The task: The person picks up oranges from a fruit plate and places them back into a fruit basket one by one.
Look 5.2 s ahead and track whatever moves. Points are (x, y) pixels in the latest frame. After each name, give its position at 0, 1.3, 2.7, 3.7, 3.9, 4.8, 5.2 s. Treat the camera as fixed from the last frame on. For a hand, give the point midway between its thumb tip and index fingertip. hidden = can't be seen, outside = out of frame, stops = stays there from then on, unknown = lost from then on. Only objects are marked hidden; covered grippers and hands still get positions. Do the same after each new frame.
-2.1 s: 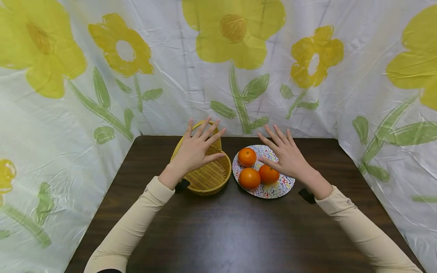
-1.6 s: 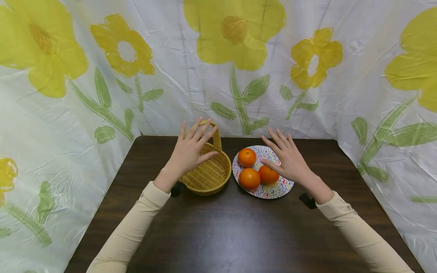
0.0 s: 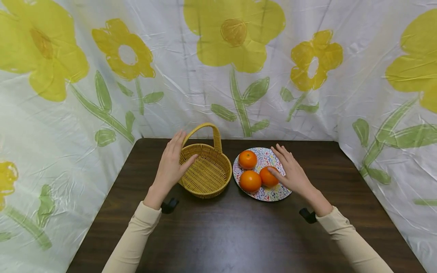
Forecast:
left hand: (188, 145) (180, 156) (180, 168) (180, 173) (180, 174) stops

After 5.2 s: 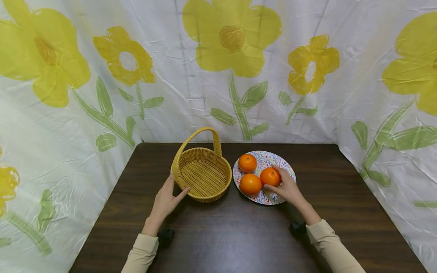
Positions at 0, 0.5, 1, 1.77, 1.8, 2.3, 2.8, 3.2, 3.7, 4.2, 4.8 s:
orange with small green stem: (270, 177) (272, 175) (270, 170) (263, 166) (263, 166) (257, 163) (253, 163) (249, 164) (243, 166) (240, 167) (235, 168)
right hand: (266, 176) (267, 173) (266, 168) (258, 164) (257, 164) (252, 160) (248, 161) (243, 162) (239, 164) (234, 166) (229, 167)

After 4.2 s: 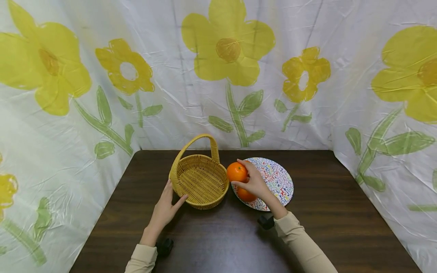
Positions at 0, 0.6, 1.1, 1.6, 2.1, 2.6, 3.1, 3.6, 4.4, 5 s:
orange with small green stem: (237, 173) (232, 174) (228, 174) (225, 172) (221, 171) (219, 171) (217, 171) (215, 172) (212, 173) (211, 173)
right hand: (232, 171) (227, 172) (222, 172) (219, 171) (215, 169) (213, 170) (211, 170) (209, 171) (208, 171) (206, 171)

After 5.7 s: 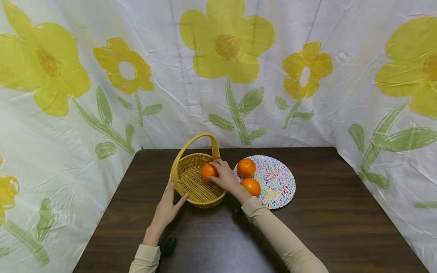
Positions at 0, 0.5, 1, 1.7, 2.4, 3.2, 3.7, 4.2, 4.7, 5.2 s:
right hand: (205, 170) (205, 171) (205, 171) (207, 170) (213, 170) (220, 170) (225, 171) (231, 172) (235, 175) (239, 178)

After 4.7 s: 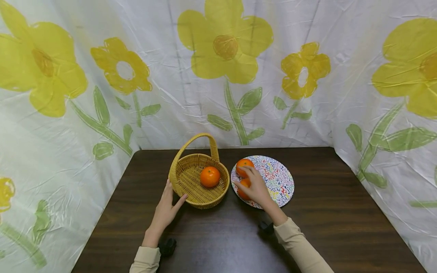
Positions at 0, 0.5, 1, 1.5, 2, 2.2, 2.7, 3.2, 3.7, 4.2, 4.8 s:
smooth round orange: (247, 189) (247, 189) (247, 189) (248, 188) (248, 190) (248, 189) (248, 190) (241, 183) (233, 176) (221, 175) (211, 178)
right hand: (234, 176) (237, 178) (239, 181) (240, 184) (240, 186) (240, 187) (239, 187) (233, 180) (224, 174) (211, 173) (202, 175)

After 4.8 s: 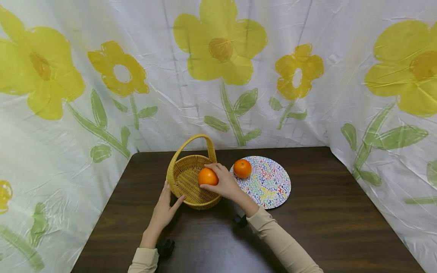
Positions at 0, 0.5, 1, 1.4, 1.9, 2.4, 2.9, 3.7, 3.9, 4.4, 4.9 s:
smooth round orange: (208, 178) (206, 179) (202, 178) (201, 179) (198, 179) (195, 181) (192, 182) (191, 184) stops
right hand: (200, 176) (196, 177) (193, 177) (191, 178) (189, 178) (185, 180) (182, 181) (182, 184) stops

